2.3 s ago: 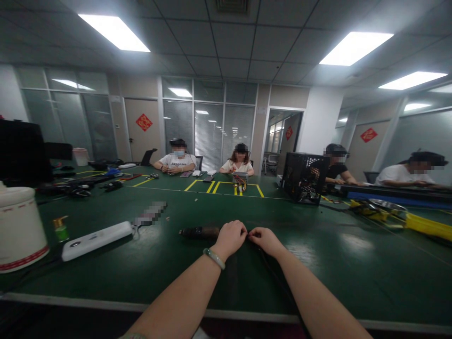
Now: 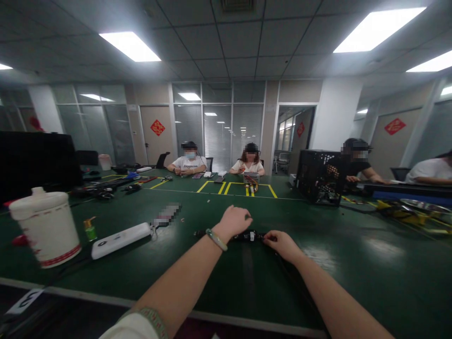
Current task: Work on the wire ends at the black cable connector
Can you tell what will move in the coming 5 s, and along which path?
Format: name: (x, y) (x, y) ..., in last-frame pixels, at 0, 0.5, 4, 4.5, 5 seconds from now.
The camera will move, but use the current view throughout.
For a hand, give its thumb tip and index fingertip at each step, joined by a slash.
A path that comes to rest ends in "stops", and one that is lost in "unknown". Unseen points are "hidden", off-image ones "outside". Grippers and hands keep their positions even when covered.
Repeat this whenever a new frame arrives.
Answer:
black cylindrical cable connector: (228, 235) (227, 235) (270, 265) (270, 266) (266, 262)
black cable with wire ends: (293, 270) (294, 272) (335, 295) (362, 304) (394, 314)
left hand: (251, 219)/(248, 217) (261, 237)/(261, 235) (285, 292)/(283, 265) (285, 294)/(282, 267) (285, 287)/(281, 262)
right hand: (265, 241)/(264, 242) (265, 241)/(264, 241) (323, 291)/(317, 260) unknown

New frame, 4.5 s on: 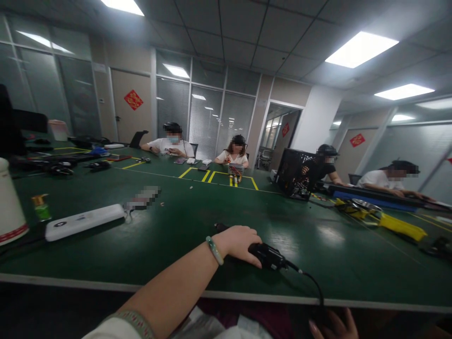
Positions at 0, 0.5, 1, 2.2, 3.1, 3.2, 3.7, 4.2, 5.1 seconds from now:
black cylindrical cable connector: (251, 247) (248, 244) (212, 221) stops
black cable with wire ends: (319, 274) (340, 279) (289, 267) (278, 261) (276, 262) (275, 262) (277, 263) (274, 260) (273, 258)
left hand: (261, 270)/(260, 249) (261, 264)/(259, 244) (221, 229)/(221, 220) (238, 229)/(240, 221) (240, 228)/(242, 224) (238, 228)/(243, 224) (242, 227)/(242, 224) stops

